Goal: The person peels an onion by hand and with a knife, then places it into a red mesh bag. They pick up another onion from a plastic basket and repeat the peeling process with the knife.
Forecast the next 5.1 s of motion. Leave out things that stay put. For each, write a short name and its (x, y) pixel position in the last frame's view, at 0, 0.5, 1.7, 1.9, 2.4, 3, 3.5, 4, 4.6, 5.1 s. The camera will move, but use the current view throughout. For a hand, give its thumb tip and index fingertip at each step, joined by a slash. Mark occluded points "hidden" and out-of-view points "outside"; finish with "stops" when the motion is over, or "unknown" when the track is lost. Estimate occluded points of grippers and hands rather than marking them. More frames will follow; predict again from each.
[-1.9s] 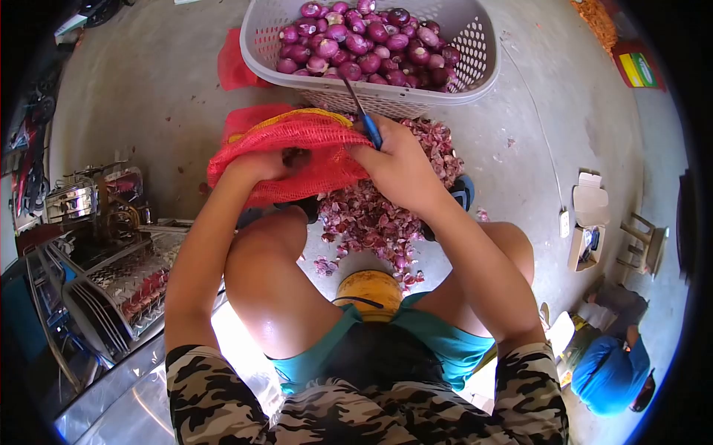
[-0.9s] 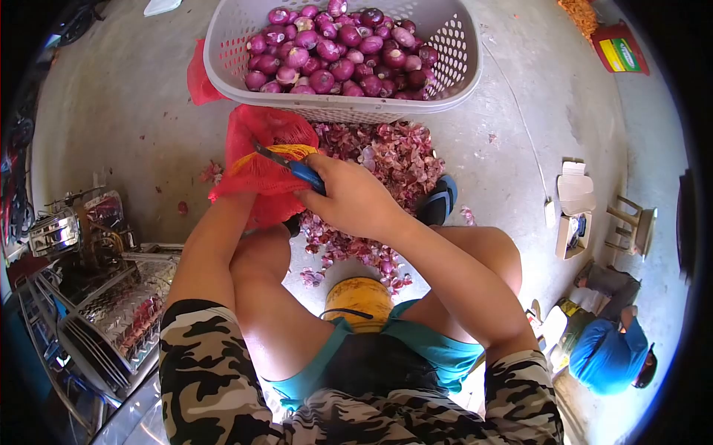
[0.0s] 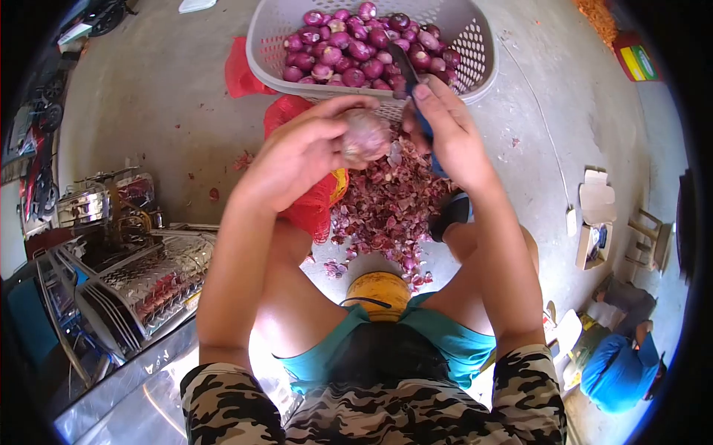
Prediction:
blue-handled knife: (413, 87) (405, 101) (422, 94) (422, 90) (407, 117) (431, 83) (414, 96) (385, 90) (376, 86) (371, 83)
red onion: (363, 135) (352, 86) (362, 82) (364, 84) (339, 86) (371, 90) (352, 81) (359, 87) stops
left hand: (340, 120)/(371, 105) (367, 105)/(354, 63) (354, 75)/(350, 64) (373, 84)/(355, 67) (320, 72)/(337, 58) (387, 109)/(375, 66) (353, 82)/(346, 56) (345, 81)/(350, 56) (338, 86)/(347, 62) (333, 77)/(349, 67)
right hand: (414, 88)/(407, 105) (408, 118)/(408, 106) (391, 105)/(409, 94) (390, 99)/(402, 93) (395, 141)/(412, 117) (399, 95)/(399, 87) (394, 106)/(399, 93) (388, 101)/(389, 67) (382, 102)/(381, 76) (379, 99)/(378, 78)

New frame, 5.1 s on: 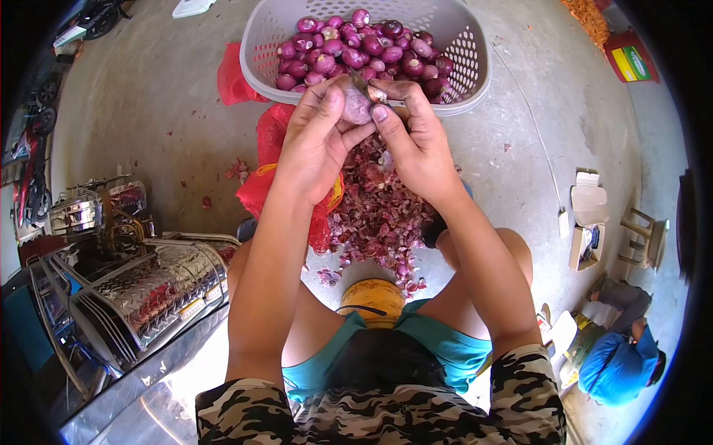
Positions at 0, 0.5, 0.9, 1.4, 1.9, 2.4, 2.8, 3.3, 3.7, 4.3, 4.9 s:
blue-handled knife: (368, 93) (375, 91) (380, 92) (385, 108) (373, 117) (368, 119) (360, 120) (358, 118) (357, 119) (370, 110) (364, 94)
red onion: (352, 101) (355, 99) (356, 96) (335, 92) (348, 107) (351, 110) (347, 111) (343, 114) (343, 120) (349, 111) (347, 101)
left hand: (329, 88)/(345, 78) (325, 80)/(351, 76) (376, 120)/(348, 79) (357, 107)/(326, 64) (365, 127)/(338, 70) (368, 138)/(339, 59) (358, 138)/(334, 60) (354, 139)/(331, 63) (346, 144)/(335, 70) (346, 113)/(347, 80) (364, 121)/(340, 72)
right hand: (376, 110)/(374, 89) (380, 106)/(373, 89) (388, 96)/(378, 80) (395, 119)/(398, 103) (382, 129)/(390, 85) (376, 134)/(371, 92) (370, 133)/(370, 100) (367, 130)/(368, 109) (366, 133)/(363, 119) (372, 120)/(371, 100) (372, 113)/(363, 96)

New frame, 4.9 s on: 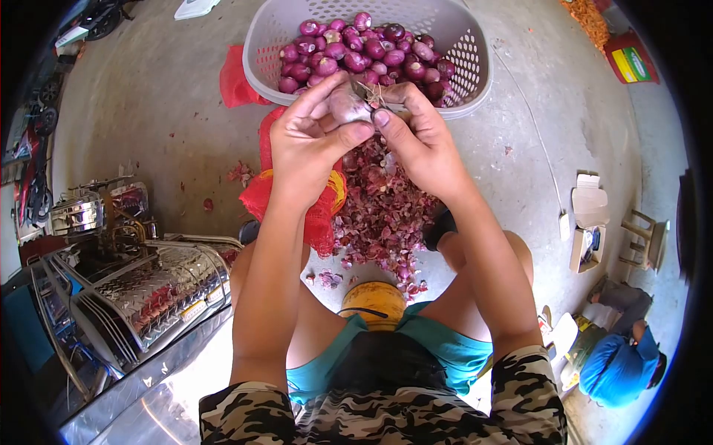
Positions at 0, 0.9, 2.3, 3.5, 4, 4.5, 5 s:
blue-handled knife: (368, 98) (390, 113) (378, 111) (369, 116) (365, 121) (383, 113) (404, 101)
red onion: (351, 106) (337, 99) (339, 88) (350, 90) (340, 90) (325, 78) (357, 103)
left hand: (368, 125)/(344, 76) (300, 82)/(337, 71) (356, 107)/(332, 65) (323, 85)/(351, 84) (311, 82)/(338, 82) (310, 77)/(312, 65) (338, 87)/(353, 72)
right hand: (376, 118)/(367, 100) (401, 131)/(393, 102) (387, 120)/(381, 121) (374, 130)/(374, 120) (368, 136)/(377, 139) (385, 128)/(381, 132) (402, 111)/(407, 110)

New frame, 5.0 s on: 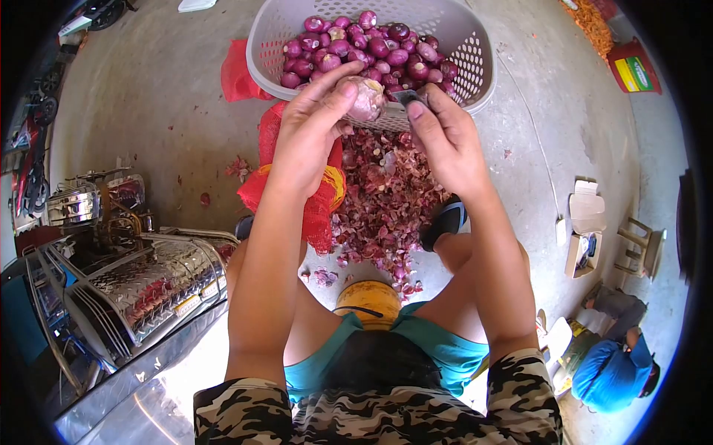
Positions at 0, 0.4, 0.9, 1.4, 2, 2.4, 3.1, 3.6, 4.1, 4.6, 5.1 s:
blue-handled knife: (410, 99) (410, 108) (410, 110) (407, 113) (405, 113) (404, 120) (393, 111) (388, 124) (399, 113) (388, 134) (401, 106)
red onion: (362, 99) (370, 111) (368, 114) (365, 117) (363, 118) (365, 120) (358, 109) (354, 104) (366, 107) stops
left hand: (344, 82)/(359, 69) (359, 90)/(376, 78) (358, 93)/(378, 86) (350, 88)/(378, 94) (350, 91)/(376, 95) (349, 91)/(373, 93) (343, 88)/(359, 81) (330, 78)/(355, 77) (345, 85)/(366, 80) (337, 81)/(359, 78) (351, 89)/(365, 73)
right hand: (407, 109)/(411, 109) (390, 117)/(410, 121) (387, 120)/(412, 126) (382, 124)/(406, 126) (381, 123)/(402, 127) (380, 135)/(405, 133) (375, 119)/(401, 125) (366, 136)/(393, 129) (374, 124)/(401, 125) (369, 145)/(396, 139) (381, 117)/(397, 123)

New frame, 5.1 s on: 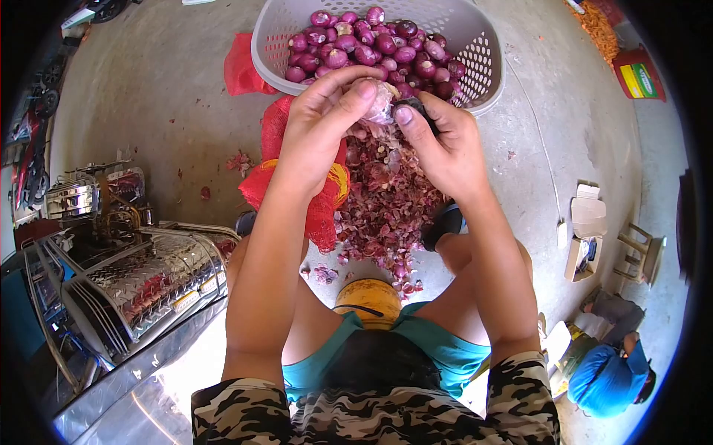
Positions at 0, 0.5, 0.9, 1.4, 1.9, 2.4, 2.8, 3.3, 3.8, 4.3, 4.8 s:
blue-handled knife: (412, 105) (410, 108) (399, 133) (417, 112) (398, 127) (416, 108) (406, 98) (405, 99) (416, 91) (411, 97) (417, 101)
red onion: (377, 101) (377, 100) (372, 94) (376, 99) (370, 92) (349, 80) (350, 83) (369, 94) (376, 96) stops
left hand: (362, 84)/(376, 69) (363, 85)/(376, 72) (349, 76)/(364, 71) (352, 80)/(375, 78) (335, 71)/(363, 72) (314, 63)/(341, 63) (315, 62)/(352, 68) (333, 68)/(371, 75) (347, 70)/(379, 79) stops
right hand: (392, 115)/(407, 122) (388, 119)/(406, 129) (373, 155)/(408, 140) (382, 125)/(417, 119) (377, 135)/(401, 134) (395, 120)/(416, 123) (406, 111)/(415, 97) (400, 115)/(401, 81) (409, 105)/(415, 78) (408, 110)/(409, 83) (414, 112)/(422, 80)

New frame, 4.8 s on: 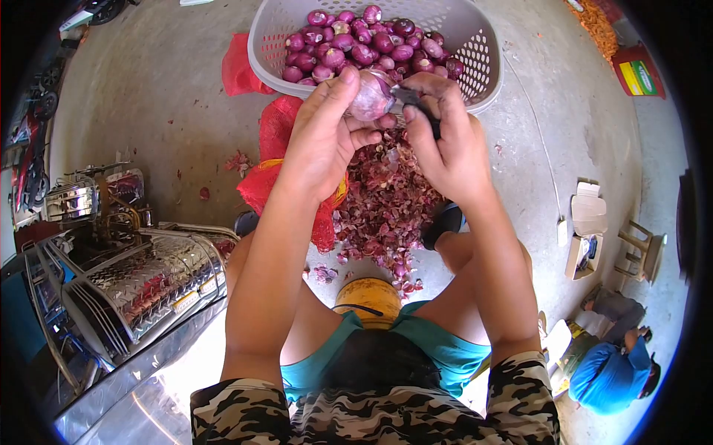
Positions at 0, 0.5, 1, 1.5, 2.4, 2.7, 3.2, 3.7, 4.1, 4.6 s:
blue-handled knife: (412, 99) (403, 99) (404, 106) (402, 111) (407, 112) (407, 105) (411, 98) (429, 112) (425, 118) (435, 119)
left hand: (344, 70)/(371, 83) (339, 70)/(369, 82) (338, 69)/(368, 81) (337, 68)/(361, 81) (342, 72)/(365, 82) (349, 74)/(364, 86) (356, 80)/(363, 83) (359, 81)/(361, 84) (372, 91)/(364, 87) (380, 105)/(376, 84)
right hand: (410, 111)/(417, 78) (399, 113)/(398, 82) (402, 118)/(403, 82) (399, 125)/(397, 81) (403, 122)/(407, 79) (402, 118)/(400, 82) (403, 107)/(401, 81) (401, 121)/(412, 86) (398, 117)/(411, 98) (403, 115)/(414, 95)

